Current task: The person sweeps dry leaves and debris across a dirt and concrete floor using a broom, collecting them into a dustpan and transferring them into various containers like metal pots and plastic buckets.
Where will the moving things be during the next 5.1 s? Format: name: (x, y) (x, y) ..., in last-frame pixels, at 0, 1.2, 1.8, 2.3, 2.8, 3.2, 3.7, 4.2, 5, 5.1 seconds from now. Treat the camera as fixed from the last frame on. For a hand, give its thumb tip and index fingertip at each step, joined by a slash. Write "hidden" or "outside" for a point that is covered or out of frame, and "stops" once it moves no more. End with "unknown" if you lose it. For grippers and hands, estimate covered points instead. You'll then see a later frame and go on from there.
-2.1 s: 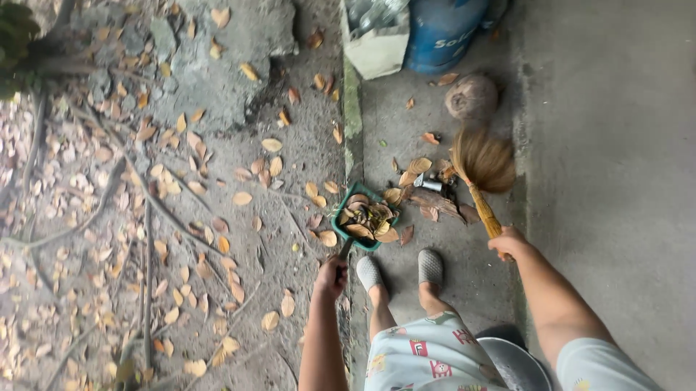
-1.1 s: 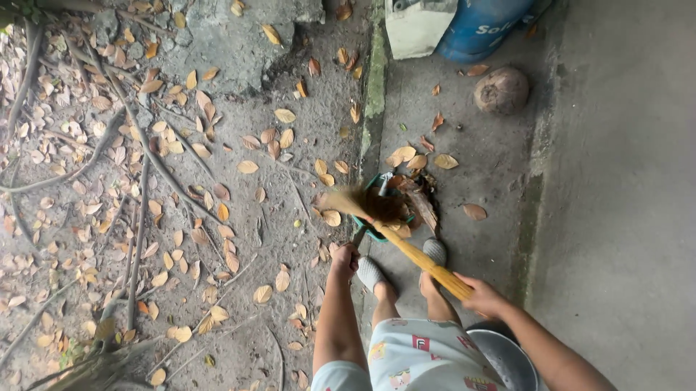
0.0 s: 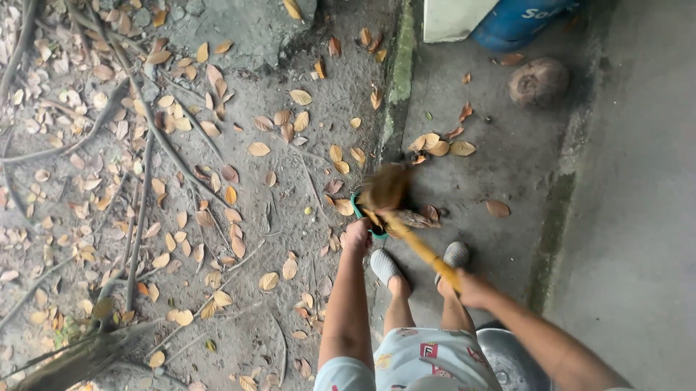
straw broom with yellow handle: (405, 231) (388, 233) (460, 223) (383, 243) (441, 164) (431, 183) (352, 201) (489, 203) (408, 221) (408, 236)
green dustpan with black handle: (370, 215) (345, 211) (335, 208) (322, 202) (322, 183) (329, 179) (320, 185) (317, 191) (262, 166) (261, 166)
long brown piece of bark: (415, 219) hidden (356, 207) (332, 205) (341, 187) (341, 187) (353, 189) (340, 188) (273, 148) (271, 150)
small silver can: hidden hidden (385, 169) (385, 169) (385, 169) (385, 169) (355, 176) (354, 167) (353, 158) (353, 158)
pile of dry leaves: (373, 218) (351, 215) (335, 214) (321, 207) (323, 191) (328, 186) (324, 190) (318, 197) (265, 173) (264, 172)
left hand: (370, 221)/(371, 225) (334, 256)/(332, 251) (305, 270)/(305, 256) (300, 217)/(297, 220) (293, 201)/(289, 203) (310, 176)/(308, 179) (297, 184)/(296, 183) (267, 252)/(271, 253) (272, 284)/(276, 276) (272, 283)/(276, 279)
right hand: (457, 290)/(458, 273) (427, 293)/(423, 277) (472, 301)/(479, 276) (408, 305)/(407, 285) (476, 255)/(481, 218) (447, 240)/(451, 216) (438, 272)/(423, 238) (477, 261)/(482, 261) (424, 294)/(426, 285) (412, 277)/(414, 280)

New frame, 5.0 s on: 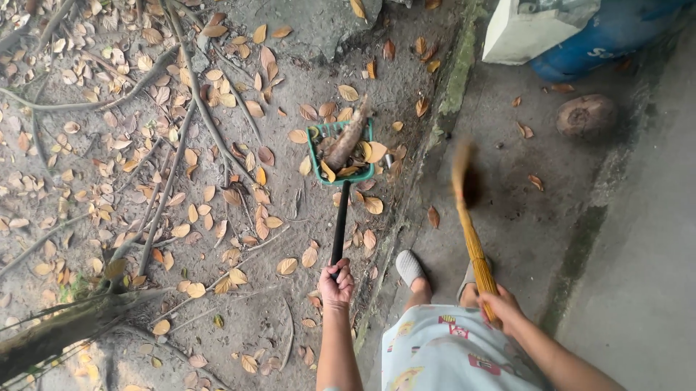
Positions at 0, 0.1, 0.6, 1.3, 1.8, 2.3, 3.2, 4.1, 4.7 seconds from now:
straw broom with yellow handle: (467, 226) (465, 240) (452, 202) (528, 153) outside (567, 89) (537, 110) (463, 142) (482, 186)
green dustpan with black handle: (340, 154) (339, 154) (364, 144) (440, 109) (455, 75) (441, 77) (394, 98) (380, 131) (367, 148)
long brown piece of bark: (347, 139) (345, 141) (372, 127) (453, 86) (468, 53) (453, 51) (398, 76) (379, 114) (368, 135)
pile of dry leaves: (341, 161) (341, 160) (367, 150) (439, 115) (454, 82) (439, 85) (395, 105) (382, 136) (370, 154)
left hand: (335, 267)/(338, 260) (335, 266)/(338, 263) (353, 253)/(357, 253) (432, 202)/(438, 195) (456, 170)/(460, 168) (452, 170)/(453, 174) (428, 199)/(428, 200) (425, 243)/(428, 243) (417, 261)/(420, 262)
right hand: (478, 296)/(477, 288) (467, 279)/(467, 282) (494, 280)/(491, 255) (554, 195)/(551, 199) outside/(690, 115) (595, 104)/(589, 122) (609, 159)/(600, 129) (528, 183)/(517, 168) (518, 200)/(509, 193)

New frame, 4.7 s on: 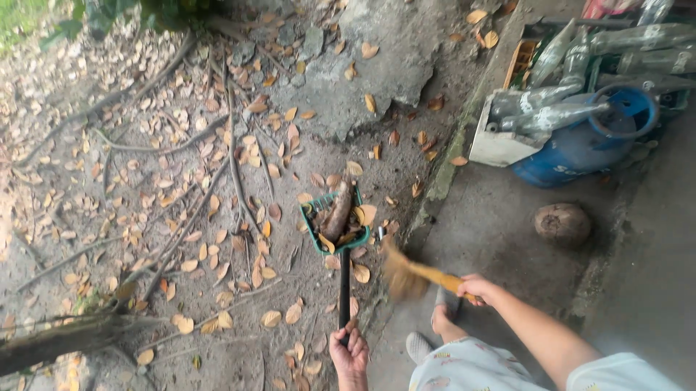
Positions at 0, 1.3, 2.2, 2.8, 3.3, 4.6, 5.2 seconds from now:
straw broom with yellow handle: (426, 273) (550, 237) (586, 241) outside outside outside outside
green dustpan with black handle: (335, 222) (476, 184) (479, 179) (485, 181) (485, 181) hidden hidden
long brown piece of bark: (339, 211) (490, 193) (490, 193) (488, 193) (488, 193) hidden hidden
pile of dry leaves: (338, 227) (471, 192) (475, 185) (480, 187) (480, 187) hidden hidden
left hand: (341, 330)/(346, 331) (437, 191)/(432, 194) (481, 161)/(472, 165) (594, 193)/(592, 178) outside outside outside
right hand: (454, 292)/(452, 283) (574, 286)/(558, 290) (594, 305)/(579, 310) outside outside outside outside

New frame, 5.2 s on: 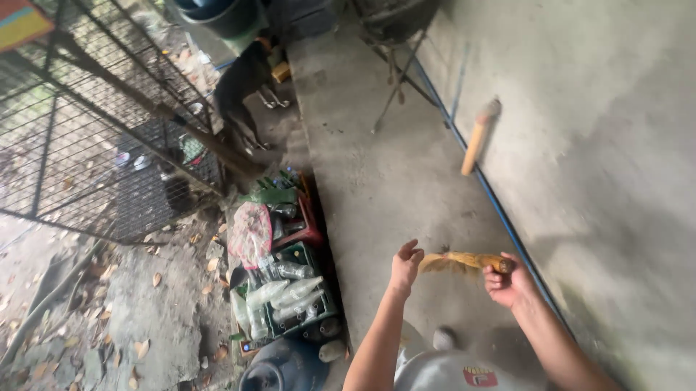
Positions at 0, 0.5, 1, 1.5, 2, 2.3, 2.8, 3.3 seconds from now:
straw broom with yellow handle: (465, 262) (459, 180) (450, 117) (430, 62) hidden hidden hidden hidden
left hand: (421, 254)/(416, 242) (399, 167)/(396, 161) (380, 122)/(379, 119) (326, 55)/(326, 56) (289, 19)/(291, 21) outside/(278, 0) outside outside
right hand: (502, 253)/(492, 262) (488, 161)/(489, 165) (457, 98)/(447, 99) (354, 50)/(345, 54) (323, 10)/(316, 15) outside outside outside

